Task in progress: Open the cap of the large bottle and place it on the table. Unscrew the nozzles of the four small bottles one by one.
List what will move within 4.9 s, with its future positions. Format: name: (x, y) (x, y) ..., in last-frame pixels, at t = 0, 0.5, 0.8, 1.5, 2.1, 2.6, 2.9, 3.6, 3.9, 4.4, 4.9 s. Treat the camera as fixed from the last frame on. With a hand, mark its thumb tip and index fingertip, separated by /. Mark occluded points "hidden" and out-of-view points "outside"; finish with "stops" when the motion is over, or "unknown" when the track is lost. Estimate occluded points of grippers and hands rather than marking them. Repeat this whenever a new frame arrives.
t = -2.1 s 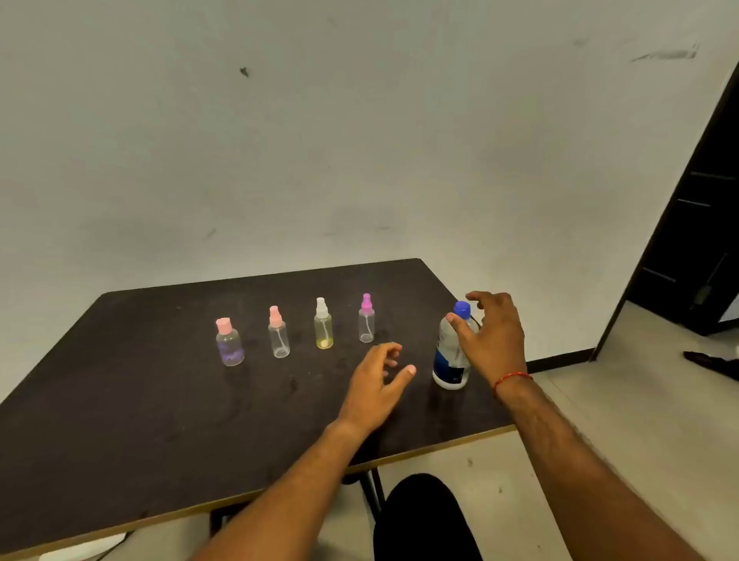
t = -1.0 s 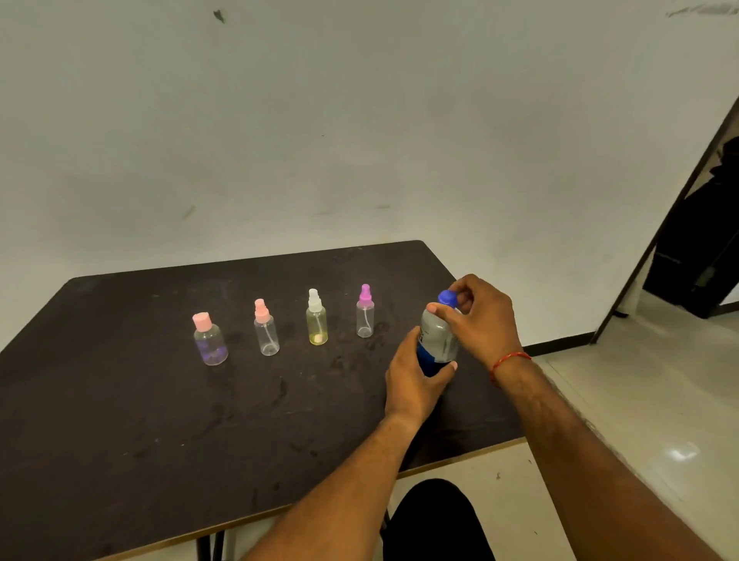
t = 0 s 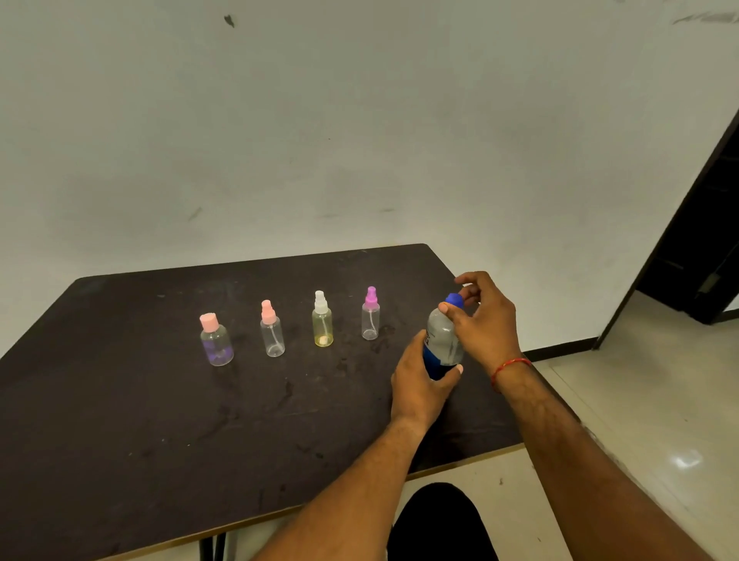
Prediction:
blue bottle cap: (454, 301) (454, 300) (453, 301) (453, 303) (464, 299) (483, 359) (477, 390) stops
small clear spray bottle: (371, 322) (371, 322) (371, 322) (371, 322) (371, 322) (371, 322) (371, 322) (371, 322) (371, 322) (368, 324) (346, 345)
purple spray nozzle: (372, 296) (372, 296) (372, 296) (372, 296) (372, 296) (372, 296) (372, 296) (372, 296) (372, 296) (372, 295) (358, 312)
left hand: (463, 366)/(434, 329) (462, 367)/(435, 331) (462, 366)/(435, 331) (462, 366)/(434, 330) (461, 368)/(438, 331) (461, 370)/(429, 327) (456, 373)/(424, 324) (386, 372)/(379, 359) (358, 357)/(355, 348) (353, 354)/(349, 340) (361, 356)/(341, 332)
right hand: (440, 304)/(457, 280) (444, 304)/(457, 279) (438, 304)/(459, 271) (452, 314)/(449, 282) (455, 305)/(454, 290) (479, 369)/(488, 359) (473, 400)/(482, 387) (441, 400)/(445, 384) (368, 363)/(376, 339) (366, 300)/(381, 286) (347, 322)/(355, 323)

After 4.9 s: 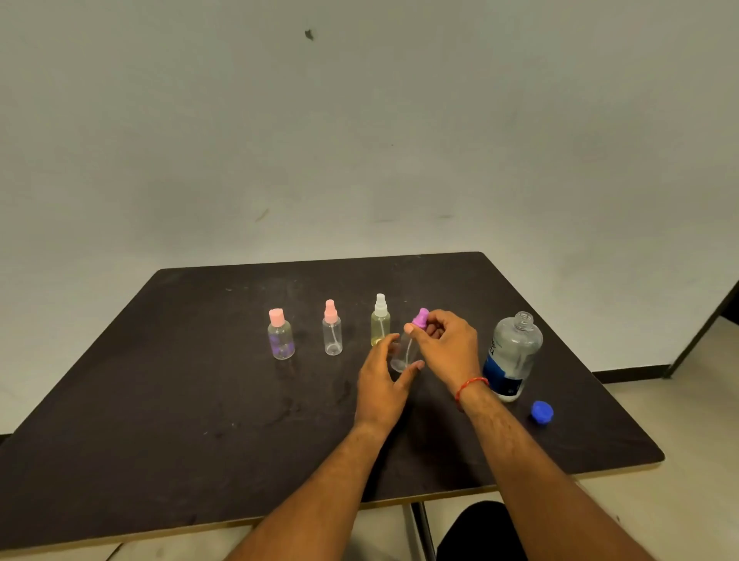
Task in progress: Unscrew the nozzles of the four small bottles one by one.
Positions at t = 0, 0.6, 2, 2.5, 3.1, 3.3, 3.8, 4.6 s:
purple spray nozzle: (420, 318) (416, 321) (422, 320) (423, 320) (420, 323) (422, 322) (422, 322) (473, 340)
right hand: (409, 327)/(417, 328) (403, 332)/(409, 306) (407, 324)/(425, 302) (408, 326)/(422, 306) (418, 332)/(413, 307) (402, 325)/(418, 308) (404, 328)/(416, 313) (462, 343)/(464, 329)

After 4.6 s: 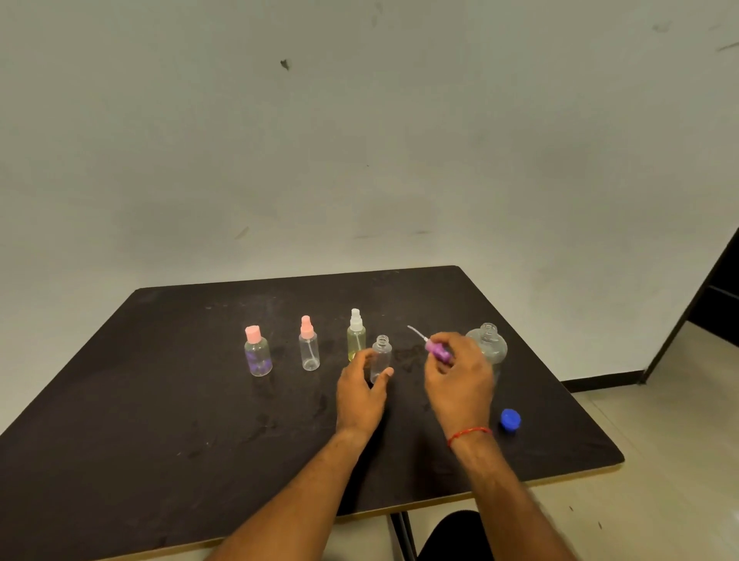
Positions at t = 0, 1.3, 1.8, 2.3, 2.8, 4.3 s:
small clear spray bottle: (381, 357) (397, 327) (386, 329) stops
purple spray nozzle: (439, 352) (417, 352) stops
small yellowish spray bottle: (356, 341) (356, 341) (356, 341) (352, 343) (345, 360) (353, 361)
left hand: (390, 370)/(382, 355) (407, 348)/(402, 338) (374, 364)/(368, 358) (349, 365)/(334, 347) (359, 367)/(350, 350) (364, 373)/(354, 354)
right hand: (430, 355)/(431, 341) (414, 351)/(423, 351) (394, 348)/(403, 340) (345, 325)/(357, 317) (340, 336)/(354, 334) (343, 339)/(355, 327)

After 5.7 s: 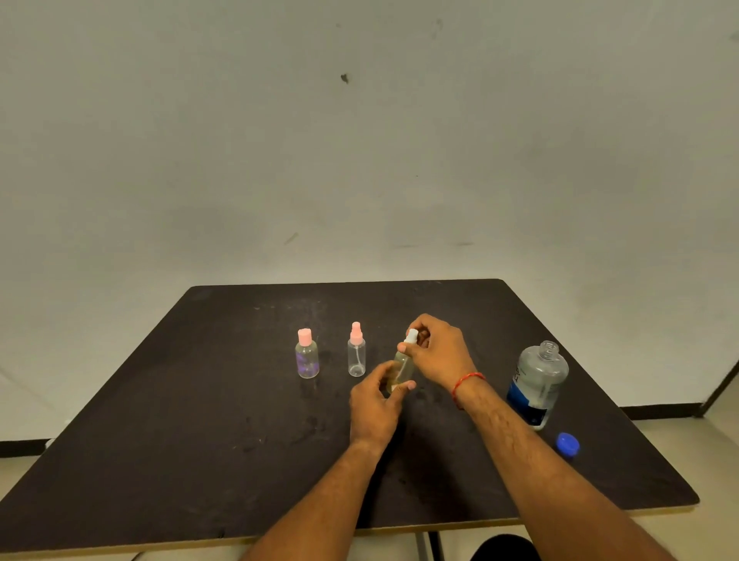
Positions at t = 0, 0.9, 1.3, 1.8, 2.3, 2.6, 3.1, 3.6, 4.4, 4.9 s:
small yellowish spray bottle: (400, 369) (397, 367) (398, 366) (401, 350) stops
white spray nozzle: (411, 337) (442, 320) (457, 365) (432, 374) (428, 372) (419, 374) stops
small clear spray bottle: (356, 357) (356, 357) (356, 357) (356, 357) (356, 357) (356, 357) (356, 357) (355, 358) (342, 374) (342, 374)
pink spray nozzle: (356, 332) (356, 332) (356, 332) (356, 332) (356, 332) (356, 332) (356, 332) (356, 331) (349, 344) (348, 346)
left hand: (413, 383)/(401, 362) (407, 380)/(402, 362) (405, 377)/(397, 360) (410, 364)/(401, 348) (411, 367)/(403, 352) (408, 361)/(384, 341) (365, 367)/(359, 362) (346, 375)/(333, 358) (351, 384)/(344, 363) (351, 384)/(347, 361)
right hand: (400, 345)/(406, 335) (433, 328)/(428, 319) (450, 362)/(457, 363) (427, 372)/(433, 374) (426, 372)/(434, 373) (423, 374)/(437, 368) (405, 375)/(413, 370) (350, 326)/(364, 323) (339, 352)/(346, 352) (335, 358)/(342, 336)

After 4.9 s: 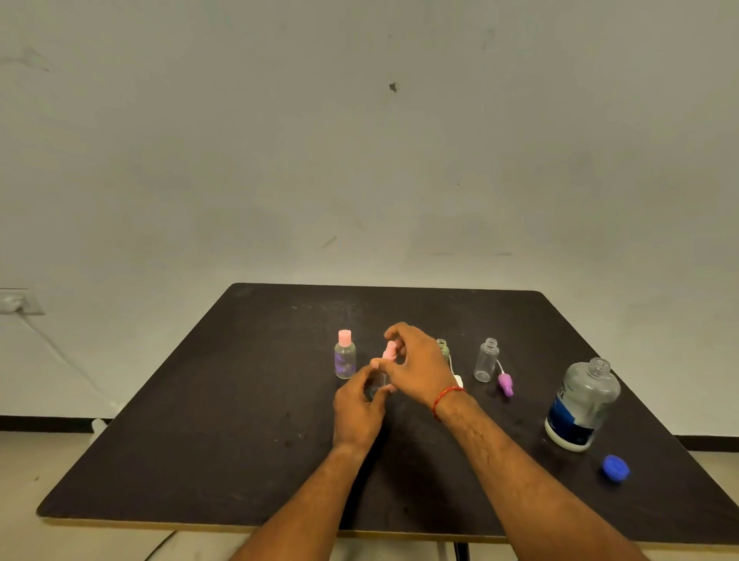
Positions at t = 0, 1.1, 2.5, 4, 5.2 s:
small clear spray bottle: (379, 378) (381, 378) (380, 379) (387, 356) (385, 348)
pink spray nozzle: (389, 350) (391, 353) (394, 353) (416, 384) (412, 383)
left hand: (389, 388)/(387, 366) (392, 387)/(386, 367) (391, 390)/(384, 366) (396, 370)/(385, 354) (393, 367)/(376, 352)
right hand: (377, 361)/(384, 340) (391, 358)/(377, 344) (394, 362)/(380, 343) (419, 382)/(420, 383) (408, 385)/(421, 385)

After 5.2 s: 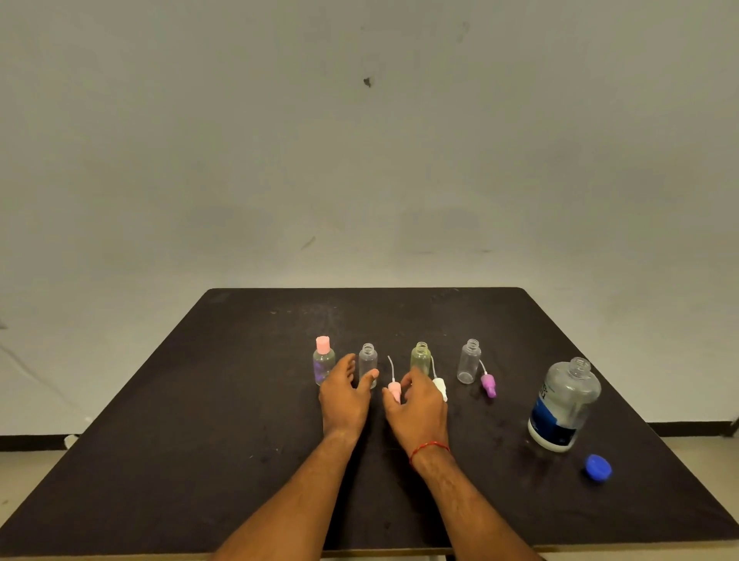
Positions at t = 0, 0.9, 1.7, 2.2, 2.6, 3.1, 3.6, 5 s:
small bottle with purple label: (323, 365) (323, 367) (306, 384) (314, 387) (308, 386) (309, 384) (310, 384) (312, 372)
pink bottle cap: (322, 344) (324, 342) (309, 355) (311, 364) (311, 364) (312, 358) (314, 356) (338, 384)
left hand: (374, 372)/(357, 357) (315, 383)/(298, 364) (317, 390)/(308, 366) (320, 390)/(313, 367) (319, 389)/(313, 366) (320, 391)/(312, 366) (321, 392)/(312, 365) (317, 380)/(307, 361)
right hand: (389, 390)/(402, 390) (313, 340)/(326, 326) (303, 362)/(307, 358) (312, 374)/(299, 365) (307, 382)/(296, 371) (303, 371)/(292, 347) (304, 364)/(305, 351) (338, 394)/(332, 389)

